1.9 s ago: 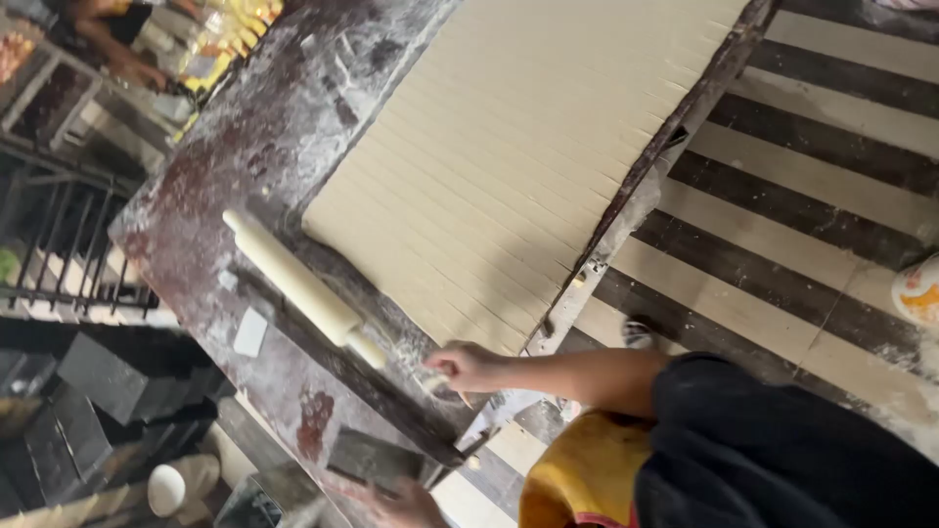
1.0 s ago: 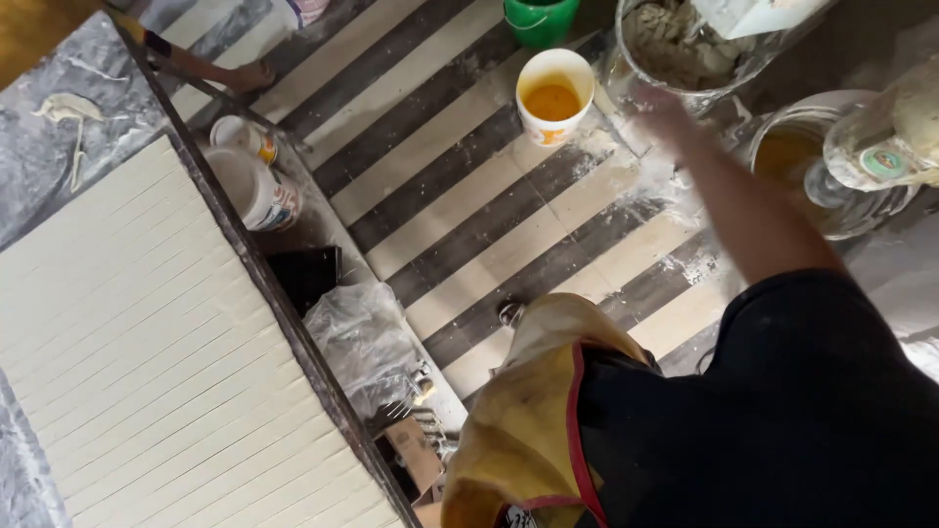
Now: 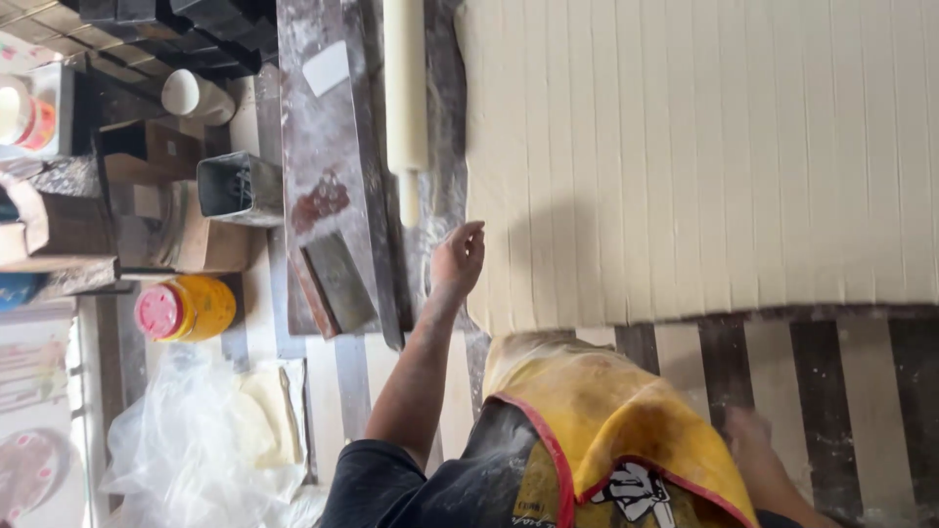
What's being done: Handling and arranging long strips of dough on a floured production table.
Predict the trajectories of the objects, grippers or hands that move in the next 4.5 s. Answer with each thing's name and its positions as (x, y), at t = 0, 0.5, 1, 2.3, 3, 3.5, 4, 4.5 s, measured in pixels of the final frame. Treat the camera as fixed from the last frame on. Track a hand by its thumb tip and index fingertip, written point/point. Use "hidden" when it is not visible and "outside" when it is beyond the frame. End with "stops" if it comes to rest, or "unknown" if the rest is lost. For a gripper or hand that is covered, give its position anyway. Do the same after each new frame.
long dough strip: (500, 161) (480, 93) (471, 47) (581, 314) (579, 326) (567, 318) (561, 312) (555, 299)
left hand: (479, 235)/(480, 224) outside (489, 124)/(495, 128) (580, 282)/(584, 264) (572, 295)/(576, 277) (560, 310)/(560, 296) (549, 301)/(550, 282) (547, 286)/(553, 261)
right hand: (722, 397)/(723, 401) (607, 368)/(616, 366) (633, 367)/(642, 368) (551, 335)/(546, 321) (572, 343)/(570, 344) (561, 346)/(562, 327) (562, 341)/(560, 318) (546, 328)/(540, 311)

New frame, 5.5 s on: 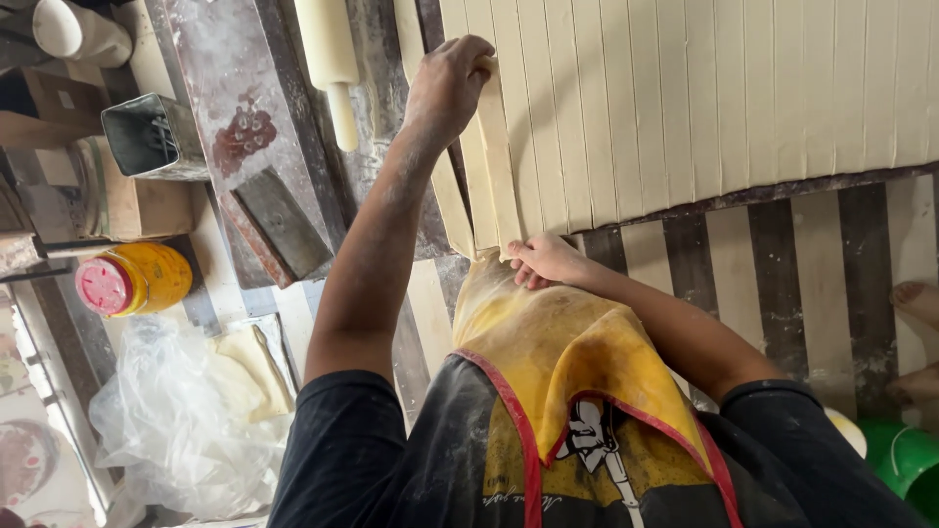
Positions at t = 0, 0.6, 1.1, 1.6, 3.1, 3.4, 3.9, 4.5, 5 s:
long dough strip: (499, 161) (490, 147) (451, 20) (466, 57) (466, 57) (466, 57) (466, 57) hidden hidden
long dough strip: hidden hidden (475, 16) (472, 49) (525, 226) (510, 224) (478, 190) (464, 76) (464, 76)
long dough strip: (475, 169) (475, 169) (475, 169) (475, 169) (475, 169) (475, 169) (475, 169) (416, 68) (441, 73)
left hand: (490, 66)/(488, 52) (476, 27)/(472, 26) outside outside (530, 202)/(530, 183) (503, 159)/(501, 148) (470, 103)/(466, 104) outside (441, 79)/(448, 69)
right hand: (510, 243)/(515, 268) (545, 211)/(545, 229) (608, 233)/(601, 233) (587, 230)/(584, 232) (532, 270)/(531, 259) (518, 281)/(521, 287) (489, 263)/(524, 283) (565, 235)/(565, 242) (572, 221)/(570, 223)

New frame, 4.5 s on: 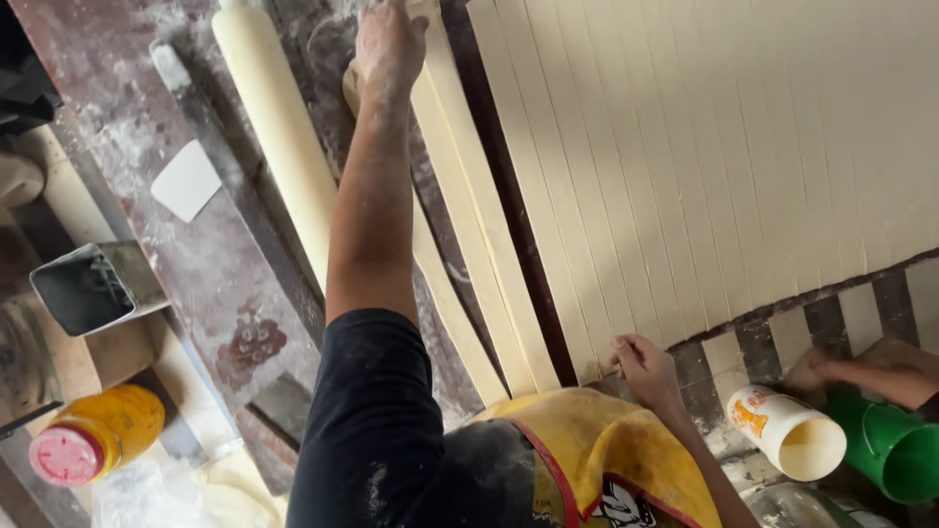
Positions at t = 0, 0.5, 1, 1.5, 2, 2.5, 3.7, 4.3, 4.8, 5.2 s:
long dough strip: (461, 217) (478, 208) (501, 297) (552, 368) (539, 320) (509, 259) (513, 246) stops
long dough strip: (531, 198) (531, 198) (531, 198) (531, 198) (531, 198) (531, 198) (524, 258) (554, 300) (551, 315) (535, 295)
left hand: (421, 23)/(402, 5) (468, 201)/(472, 189) (493, 258)/(484, 235) (565, 366)/(561, 359) (525, 276)/(524, 269) (485, 184)/(484, 177) (525, 233)/(522, 234) (567, 299)/(560, 289) (572, 318)/(572, 308) (526, 253)/(528, 246)
right hand: (617, 342)/(613, 344) (625, 332)/(619, 329) (577, 316)/(572, 315) (545, 389)/(534, 365) (552, 367)/(561, 377) (608, 325)/(600, 322) (628, 329)/(619, 326) (587, 327)/(583, 305) (573, 373)/(565, 376) (579, 368)/(593, 364)

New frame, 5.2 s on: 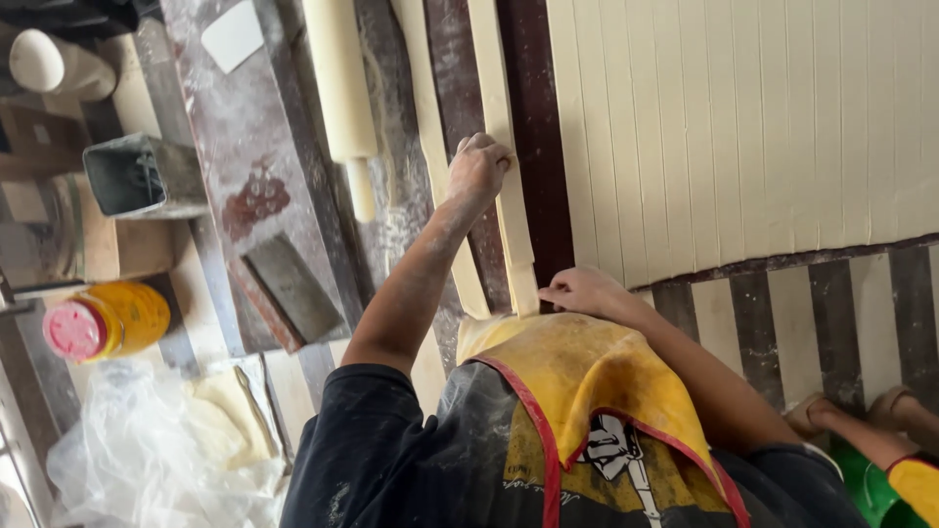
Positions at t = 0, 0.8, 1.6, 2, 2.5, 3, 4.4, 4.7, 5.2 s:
long dough strip: (512, 220) (473, 125) stops
long dough strip: (572, 139) (572, 139) (572, 139) (572, 139) (572, 139) (530, 137) (554, 229) (545, 250) (517, 228)
left hand: (506, 158)/(509, 153) (464, 18)/outside (515, 285)/(473, 241) (484, 178)/(442, 134) outside outside (573, 216)/(568, 200) (560, 256)/(574, 240) (525, 174)/(526, 170)
right hand: (542, 298)/(560, 302) (593, 263)/(586, 262) (649, 301)/(640, 298) (657, 299)/(649, 297) (645, 301)/(635, 302) (659, 284)/(650, 282) (593, 266)/(598, 235) (557, 303)/(552, 289) (533, 295)/(551, 313)

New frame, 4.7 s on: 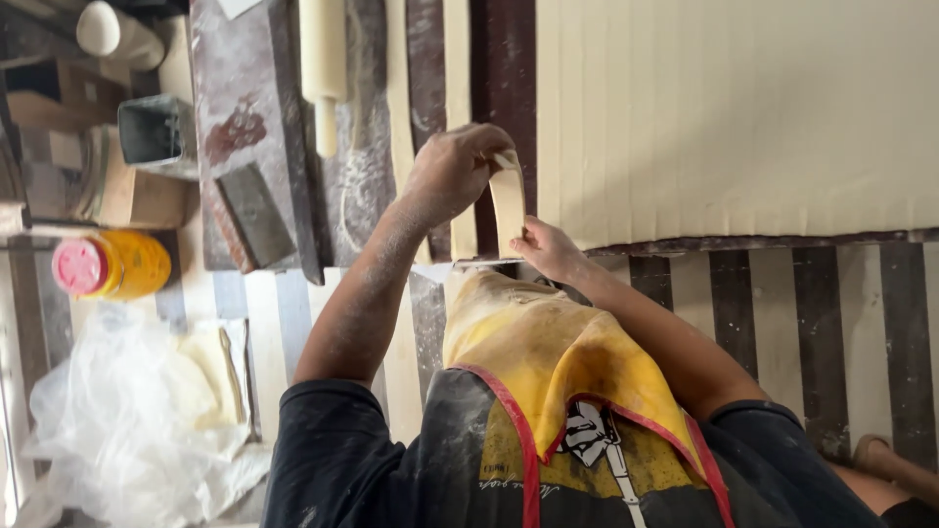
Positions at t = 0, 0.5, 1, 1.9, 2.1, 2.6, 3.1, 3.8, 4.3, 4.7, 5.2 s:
long dough strip: (508, 202) (488, 183) (473, 115) (415, 87) stops
long dough strip: (547, 110) (547, 110) (547, 110) (547, 110) (547, 110) (547, 110) (517, 78) (504, 172) (518, 202) (495, 200) (486, 194)
left hand: (493, 162)/(507, 147) (490, 118)/(492, 117) (468, 19)/(472, 18) (479, 183)/(450, 136) (475, 220)/(441, 176) (475, 151)/(461, 110) outside (506, 112)/(501, 110) (508, 176)/(519, 162) (496, 143)/(498, 137) (487, 132)/(487, 127)
right hand: (509, 245)/(507, 235) (490, 241)/(507, 263) (504, 157)/(508, 161) (496, 146)/(498, 145) (505, 168)/(504, 165) (630, 237)/(626, 234) (636, 238)/(634, 235) (615, 245)/(612, 238) (521, 225)/(528, 196) (501, 249)/(500, 255) (519, 178)/(524, 185)

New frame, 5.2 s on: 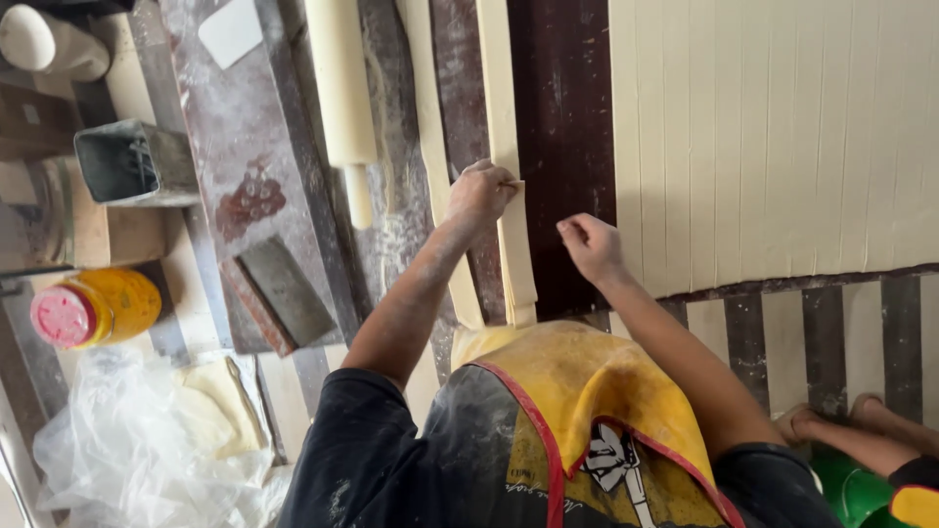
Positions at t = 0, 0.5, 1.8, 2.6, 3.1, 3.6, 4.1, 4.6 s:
long dough strip: (514, 246) (486, 138) (432, 100) stops
long dough strip: (627, 147) (627, 147) (627, 147) (547, 64) (555, 227) (592, 272) (509, 268) (487, 233)
left hand: (514, 187)/(512, 181) outside (511, 260)/(471, 216) (542, 3)/(535, 8) (559, 172)/(557, 165) (598, 271)/(609, 246) (508, 229)/(513, 212) (487, 164)/(483, 158)
right hand: (551, 234)/(556, 238) (530, 227)/(538, 229) (683, 285)/(676, 278) (669, 270)/(666, 263) (659, 292)/(654, 284) (577, 297)/(587, 258) (516, 316)/(515, 325) (539, 227)/(548, 230)

